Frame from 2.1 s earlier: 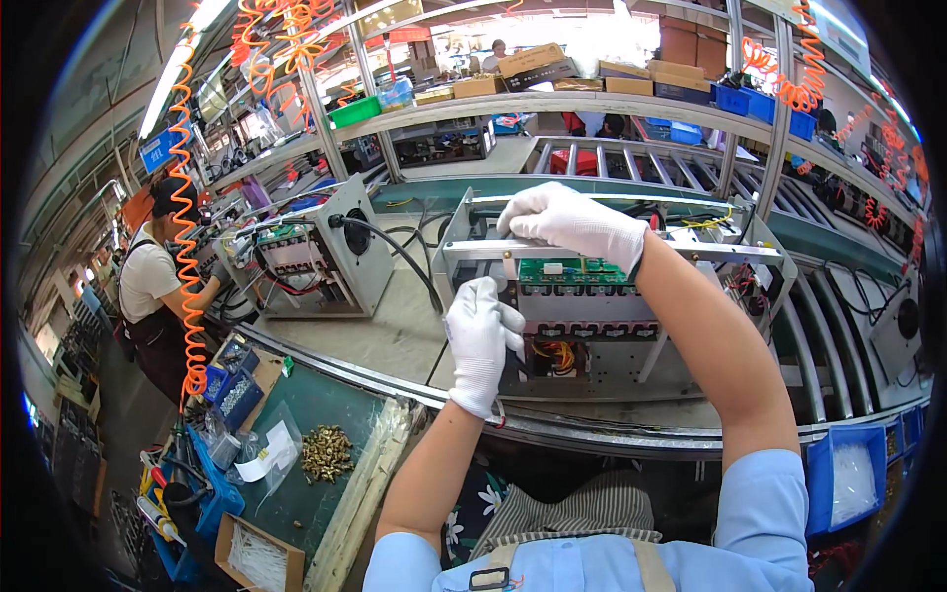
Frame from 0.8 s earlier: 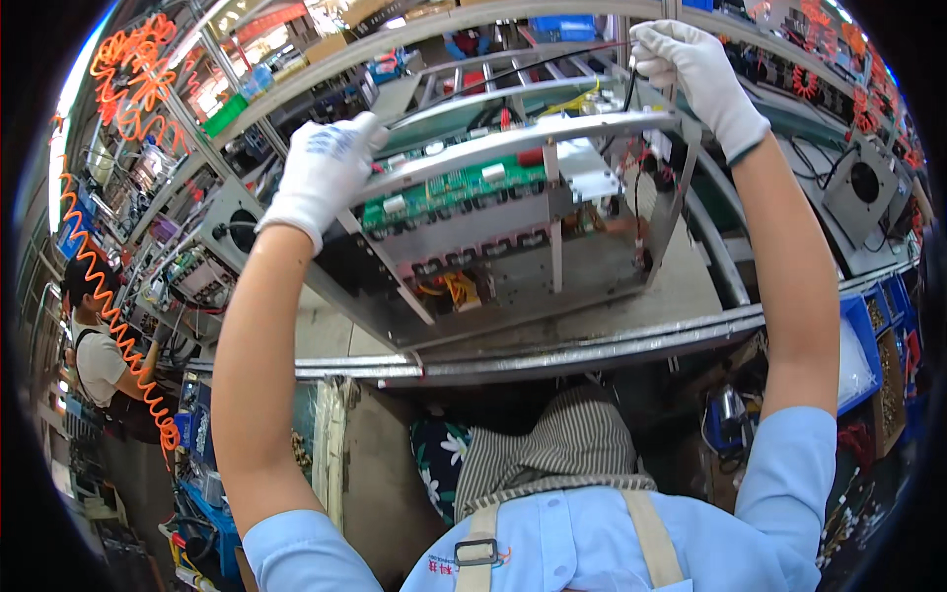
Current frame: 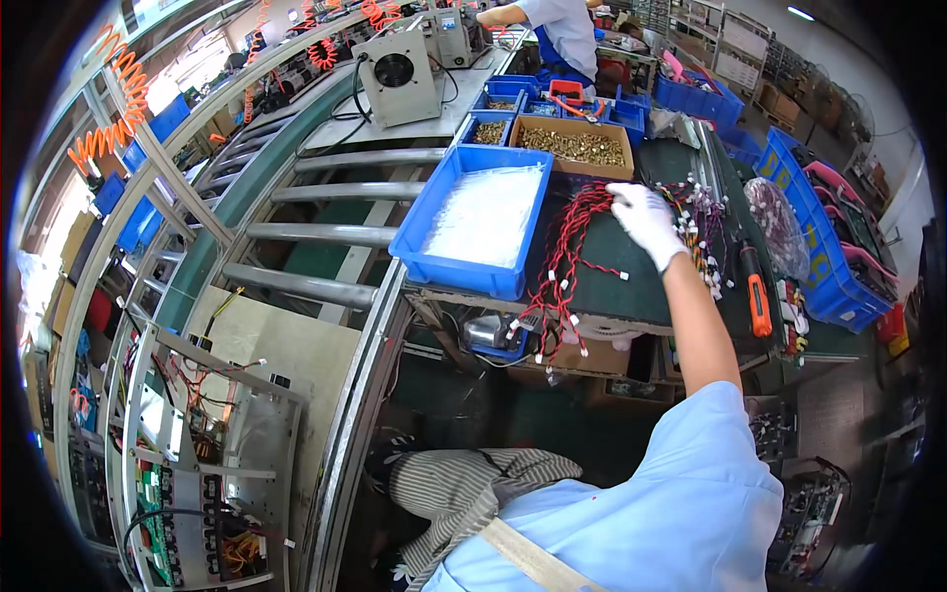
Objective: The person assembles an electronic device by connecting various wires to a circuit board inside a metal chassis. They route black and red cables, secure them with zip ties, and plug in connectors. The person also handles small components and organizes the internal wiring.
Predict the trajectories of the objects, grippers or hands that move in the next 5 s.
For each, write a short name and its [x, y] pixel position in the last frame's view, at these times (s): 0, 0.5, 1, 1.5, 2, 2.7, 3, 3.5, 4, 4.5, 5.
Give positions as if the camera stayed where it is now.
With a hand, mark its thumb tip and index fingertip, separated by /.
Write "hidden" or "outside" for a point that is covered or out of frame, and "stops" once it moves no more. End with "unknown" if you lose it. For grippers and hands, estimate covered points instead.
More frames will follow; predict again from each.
red and black twisted wire: hidden [616, 163] [114, 349] hidden outside outside [131, 556] outside outside outside outside
right hand: [617, 203]/[610, 193] [630, 112]/[626, 110] [345, 382]/[301, 358] outside [108, 511]/[103, 511] [141, 539]/[136, 534] [103, 348]/[99, 337] [285, 581]/[281, 576] [296, 547]/[288, 538] [293, 506]/[286, 500] [296, 508]/[288, 502]

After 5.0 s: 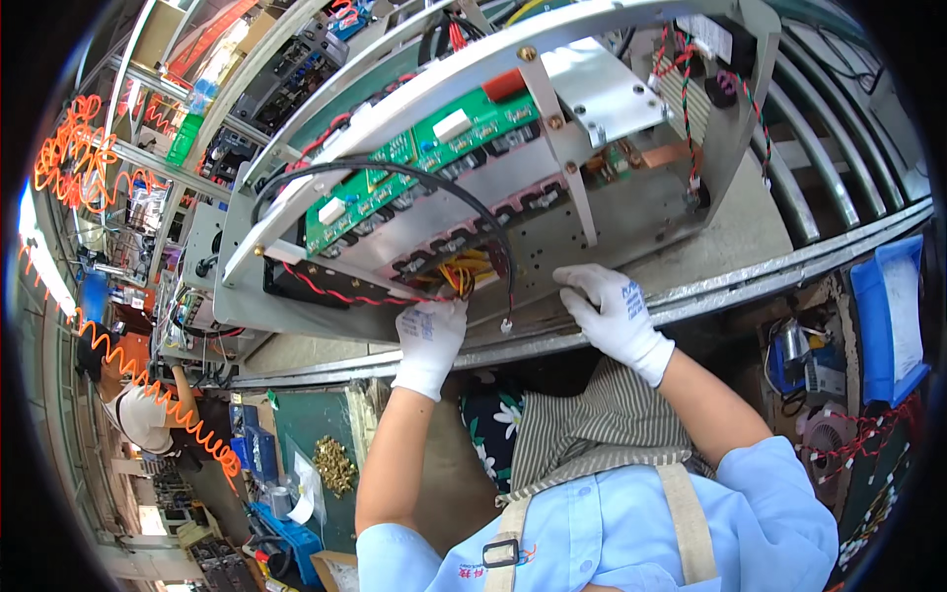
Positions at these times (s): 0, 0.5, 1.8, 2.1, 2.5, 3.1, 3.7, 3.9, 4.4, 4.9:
red and blue twisted wire: hidden hidden hidden hidden hidden [796, 353] [713, 324] [701, 297] [733, 238] [724, 254]
left hand: [465, 301]/[450, 315] [445, 333]/[425, 311] [324, 288]/[304, 276] [317, 281]/[300, 270] [335, 296]/[292, 287] [692, 404]/[663, 307] [633, 333]/[628, 305] [618, 298]/[609, 276] [609, 294]/[605, 267] [619, 302]/[616, 277]
right hand: [568, 295]/[564, 279] [671, 244]/[686, 212] unknown

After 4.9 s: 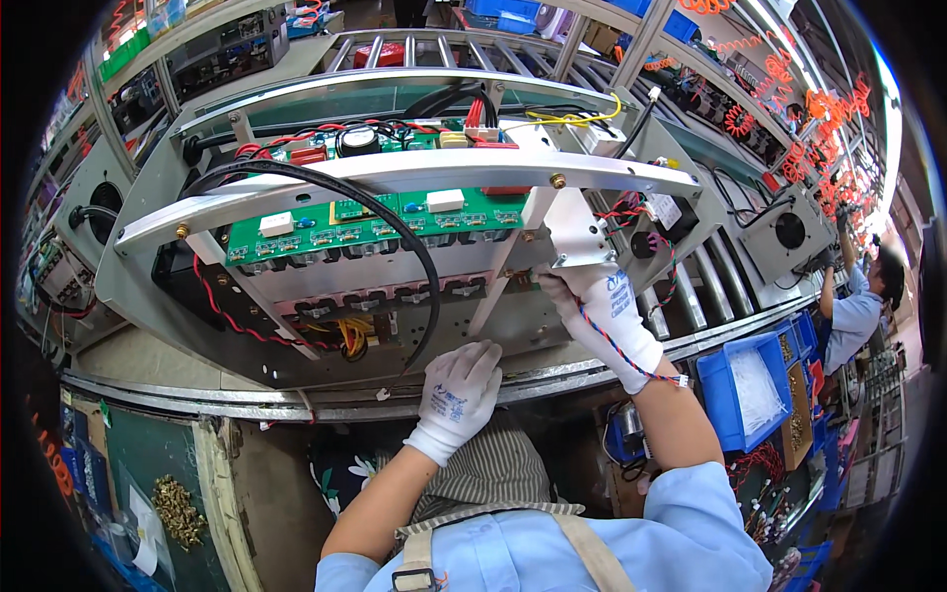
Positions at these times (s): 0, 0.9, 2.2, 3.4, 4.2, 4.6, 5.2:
red and blue twisted wire: [610, 340] [543, 326] [543, 326] [542, 342] [533, 336] [533, 331] [528, 326]
white zip tie: hidden hidden [549, 426] [511, 443] [522, 402] [518, 407] [512, 403]
right hand: [545, 280]/[538, 270] [520, 352]/[499, 323] [578, 405]/[568, 403] [525, 463]/[516, 466] [577, 400]/[566, 384] [568, 402]/[561, 389] [555, 396]/[543, 394]

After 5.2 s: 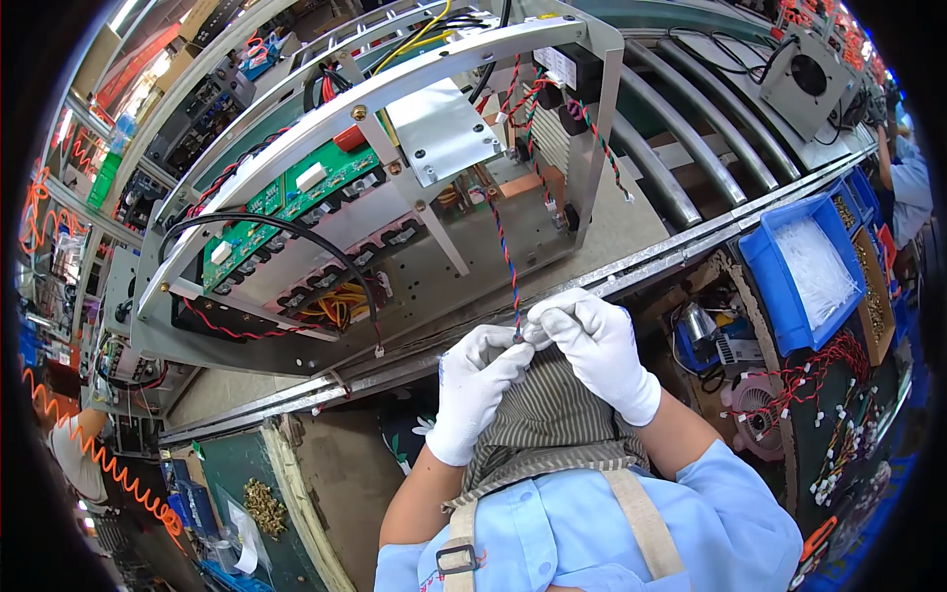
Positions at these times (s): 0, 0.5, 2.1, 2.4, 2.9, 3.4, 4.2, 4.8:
bunch of white zip ties: hidden hidden hidden hidden hidden hidden [854, 254] [494, 386]
left hand: [526, 348]/[522, 343] [523, 348]/[518, 338] [526, 344]/[509, 314] [527, 363]/[530, 353] [543, 390]/[547, 382] [419, 402]/[415, 382] [434, 404]/[437, 383] [525, 421]/[535, 385]
right hand: [543, 320]/[534, 320] [529, 336]/[525, 312] [538, 347]/[517, 314] [533, 339]/[518, 315] [524, 349]/[513, 326] [808, 224]/[806, 205] [874, 228]/[871, 219] [490, 403]/[477, 374]

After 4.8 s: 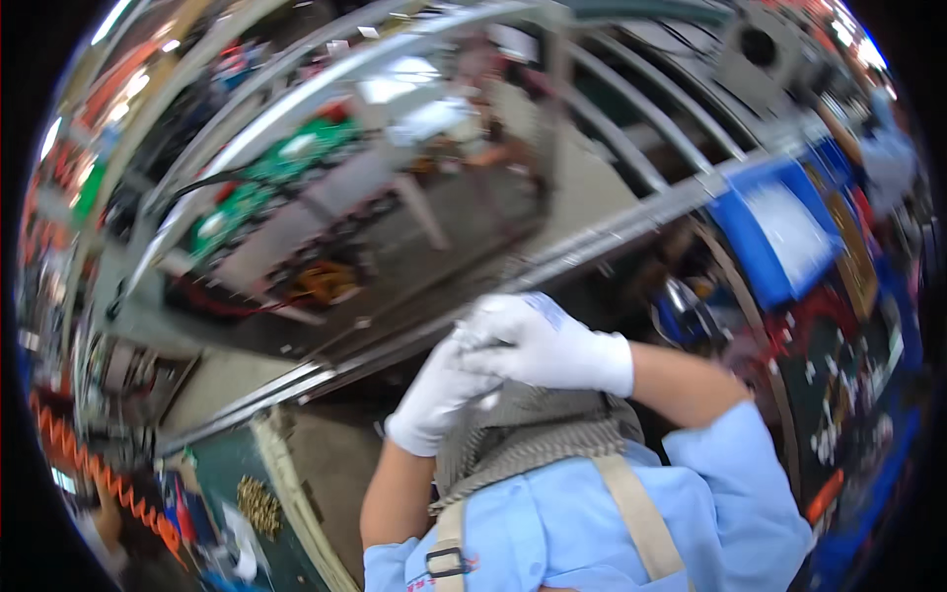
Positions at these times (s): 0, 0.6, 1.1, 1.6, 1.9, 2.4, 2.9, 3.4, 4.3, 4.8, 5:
black cable with white connector: [222, 179] [222, 179] [222, 179] [222, 179] [198, 168] [238, 129] [235, 151] [289, 104] [459, 14] [472, 25] [464, 18]
red and black twisted wire: [219, 306] [219, 306] [219, 306] [219, 306] [208, 255] [200, 192] [206, 188] [175, 207] [187, 306] stops
bunch of white zip ties: [476, 343] [470, 352] [380, 351] [226, 342] [248, 334] [267, 277] [266, 285] [263, 290] [290, 274] [247, 307] hidden
white zip tie: hidden hidden hidden hidden hidden hidden hidden [214, 263] [269, 254] [203, 181] [211, 182]
left hand: [510, 373]/[516, 343] [491, 374]/[496, 356] [381, 376]/[383, 351] [194, 306]/[221, 285] [183, 264]/[208, 241] [180, 258]/[198, 227] [174, 254]/[190, 227] [168, 259]/[183, 233] [247, 186]/[260, 172] [202, 204]/[224, 183] [229, 206]/[252, 203]
right hand: [475, 361]/[459, 334] [443, 325]/[427, 316] [388, 307]/[371, 250] [258, 190]/[240, 111] [217, 152]/[202, 142] [253, 135]/[246, 122] [240, 139]/[243, 142] [247, 155]/[260, 156] [229, 180]/[246, 172] [257, 167]/[220, 174] [258, 168]/[223, 172]

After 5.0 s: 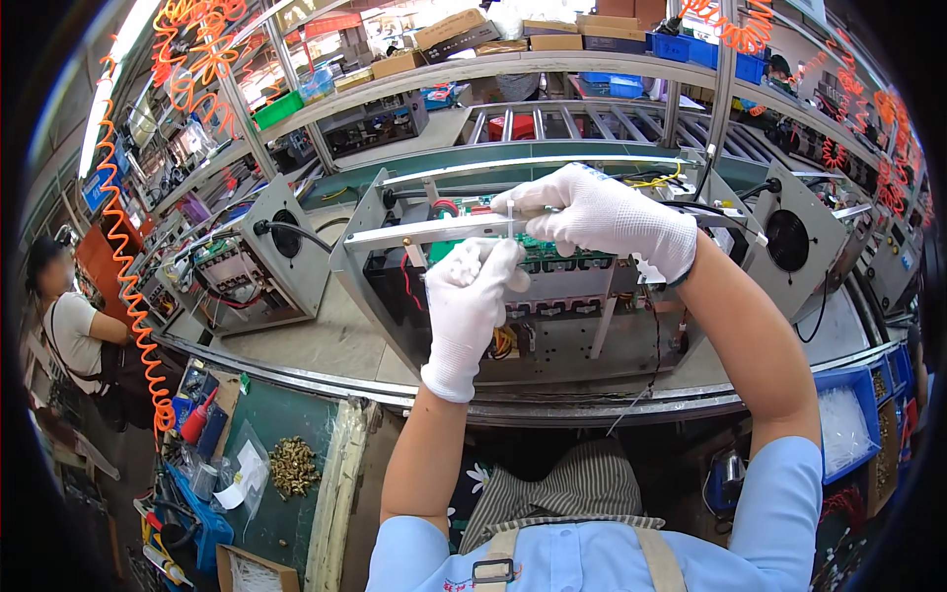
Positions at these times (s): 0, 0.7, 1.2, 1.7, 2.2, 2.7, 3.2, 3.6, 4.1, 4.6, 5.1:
black cable with white connector: [707, 209] [706, 207] [693, 205] [679, 203] [666, 202] stops
bunch of white zip ties: hidden hidden hidden hidden [539, 429] [496, 419] [431, 410] [470, 402] [479, 391] [440, 359] [441, 354]
white zip tie: [511, 222] [514, 219] [514, 233] [514, 249] [513, 266] stops
white zip tie: hidden hidden hidden hidden hidden [534, 388] [520, 394] [480, 336] [464, 336] hidden hidden
left hand: [506, 245]/[518, 253] [510, 242]/[522, 252] [495, 204]/[496, 192] [506, 262]/[513, 256] [557, 439]/[566, 438] [493, 402]/[503, 377] [502, 407]/[514, 388] [440, 340]/[452, 341] [435, 335]/[439, 348] [460, 353]/[462, 342] [464, 348]/[464, 336]
right hand: [538, 233]/[500, 212] [532, 231]/[506, 212] [523, 250]/[503, 241] [526, 244]/[503, 220] [547, 432]/[536, 409] [553, 384]/[544, 343] [540, 394]/[536, 389] [528, 357]/[519, 338] [480, 346]/[490, 348] [479, 352]/[476, 343] [473, 339]/[473, 333]

